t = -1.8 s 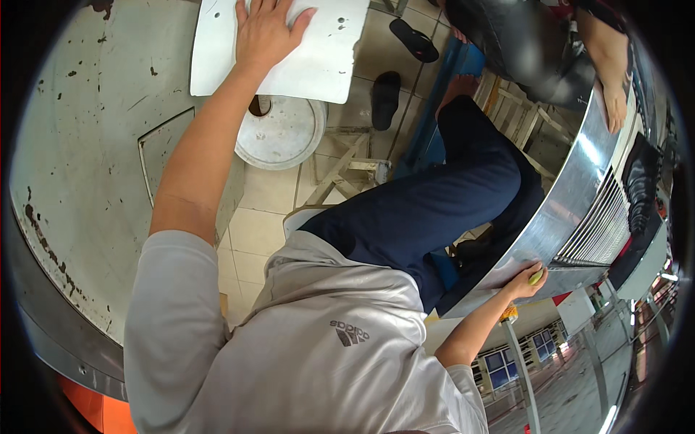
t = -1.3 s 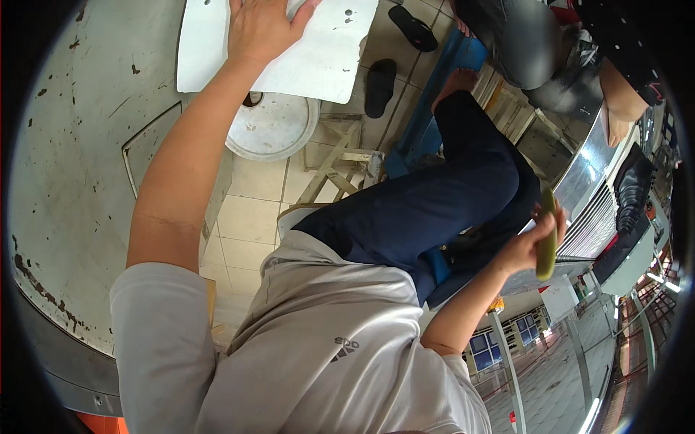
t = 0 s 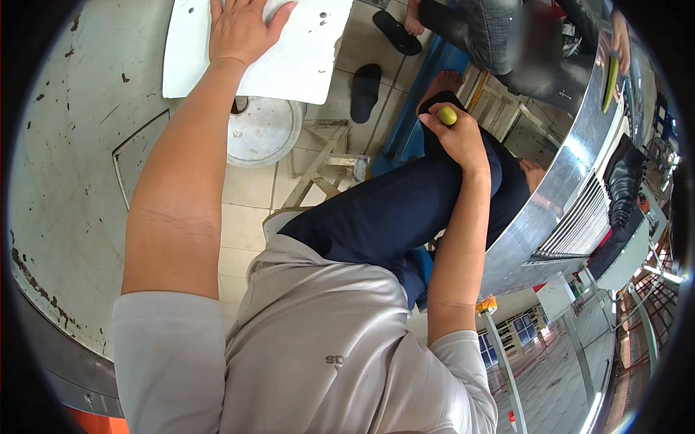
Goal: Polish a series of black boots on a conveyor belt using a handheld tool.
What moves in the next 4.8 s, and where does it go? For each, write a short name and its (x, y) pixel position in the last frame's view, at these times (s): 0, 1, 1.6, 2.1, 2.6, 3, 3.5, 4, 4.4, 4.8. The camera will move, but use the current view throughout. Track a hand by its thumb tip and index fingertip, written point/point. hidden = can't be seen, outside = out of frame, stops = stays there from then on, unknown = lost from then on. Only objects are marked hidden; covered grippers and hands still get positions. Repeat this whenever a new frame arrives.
yellow-green polishing stick: (447, 116) (447, 113) (445, 114) (450, 114) (451, 120) (404, 180) (507, 231) (513, 229) (515, 224) (514, 217)
right hand: (422, 114)/(432, 110) (426, 109)/(435, 107) (424, 109)/(433, 107) (427, 108)/(436, 105) (428, 110)/(438, 106) (397, 171)/(418, 163) (506, 220)/(516, 214) (516, 223)/(529, 221) (514, 218)/(529, 216) (513, 212)/(527, 209)

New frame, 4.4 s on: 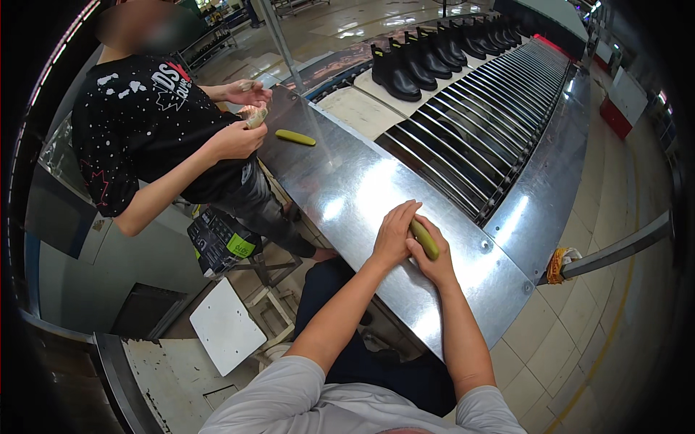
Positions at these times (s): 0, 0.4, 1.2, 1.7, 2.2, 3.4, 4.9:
left hand: (414, 232)/(419, 207) (412, 228)/(417, 209) (406, 226)/(409, 207) (408, 226)/(405, 200) (415, 231)/(417, 211) (421, 235)/(429, 213) (420, 223)/(423, 216)
right hand: (411, 242)/(419, 219) (409, 240)/(418, 219) (404, 242)/(410, 223) (404, 243)/(413, 222) (410, 244)/(417, 228) (425, 237)/(429, 224) (426, 238)/(430, 223)

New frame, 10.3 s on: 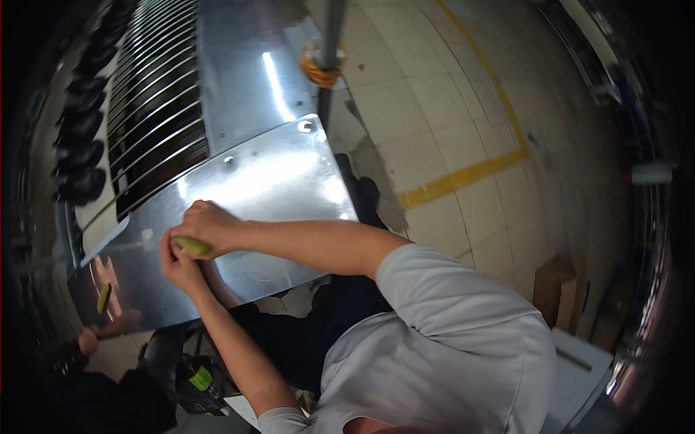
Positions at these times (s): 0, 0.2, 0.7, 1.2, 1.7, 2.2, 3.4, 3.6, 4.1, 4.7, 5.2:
yellow-green polishing stick: (191, 246) (189, 246) (182, 251) (201, 243) (208, 235) (211, 232) (211, 230) (211, 231) (209, 230) (209, 230) (208, 224)
left hand: (174, 243)/(169, 231) (172, 240)/(168, 231) (169, 244)/(162, 236) (183, 242)/(179, 230) (187, 235)/(184, 225) stops
right hand: (187, 256)/(180, 238) (189, 255)/(181, 240) (184, 258)/(178, 247) (197, 252)/(186, 234) (202, 247)/(190, 230) (203, 244)/(192, 226) (204, 243)/(191, 226) (204, 244)/(191, 227) (202, 243)/(190, 226) (202, 243)/(188, 224) (199, 236)/(186, 217)

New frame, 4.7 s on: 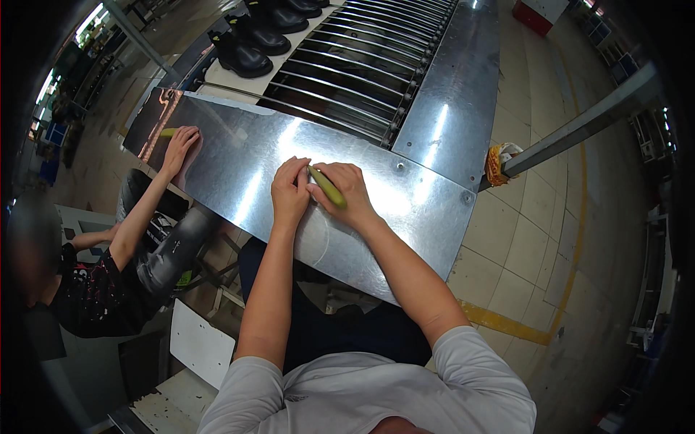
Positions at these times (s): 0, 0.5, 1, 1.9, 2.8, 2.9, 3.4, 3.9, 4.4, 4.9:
yellow-green polishing stick: (327, 186) (333, 181) (330, 181) (329, 183) (325, 180) (325, 182) (322, 187) (323, 183) (336, 186) (346, 180)
left hand: (303, 170)/(307, 162) (315, 181)/(318, 159) (310, 180)/(313, 159) (310, 177)/(314, 161) (312, 173)/(310, 160) (312, 174)/(309, 159) (312, 180)/(307, 161) (310, 182)/(305, 159) (323, 181)/(322, 168) (325, 177)/(325, 160)
right hand: (312, 189)/(316, 166) (317, 182)/(322, 160) (316, 186)/(321, 161) (311, 197)/(314, 169) (309, 189)/(311, 181) (310, 191)/(309, 181) (308, 198)/(304, 176) (308, 198)/(304, 174) (322, 197)/(322, 181) (331, 186)/(334, 187)

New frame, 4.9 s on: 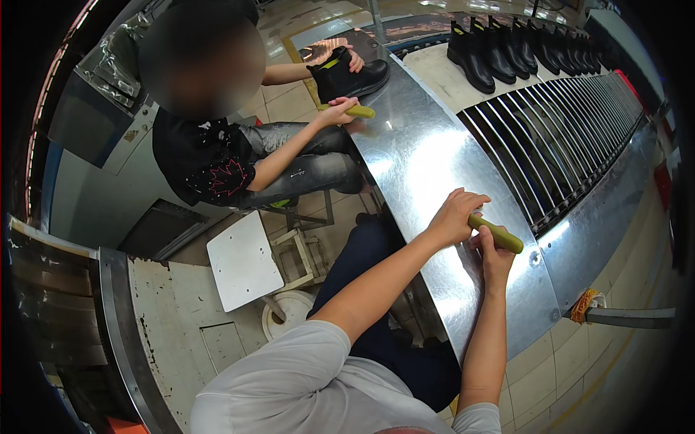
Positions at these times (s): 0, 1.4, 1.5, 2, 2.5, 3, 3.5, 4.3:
yellow-green polishing stick: (494, 232) (507, 243) (511, 251) (513, 262) (502, 255) (489, 247) (492, 249) (475, 183)
left hand: (477, 215)/(486, 202) (480, 236)/(498, 216) (483, 242)/(500, 224) (492, 259)/(503, 237) (478, 251)/(500, 228) (477, 238)/(494, 218) (478, 231)/(492, 213) (458, 84)/(452, 80)
right hand: (481, 228)/(481, 230) (500, 243)/(507, 226) (503, 252)/(510, 234) (514, 265)/(500, 263) (499, 252)/(494, 243) (473, 248)/(482, 233) (478, 239)/(479, 228) (461, 176)/(466, 176)

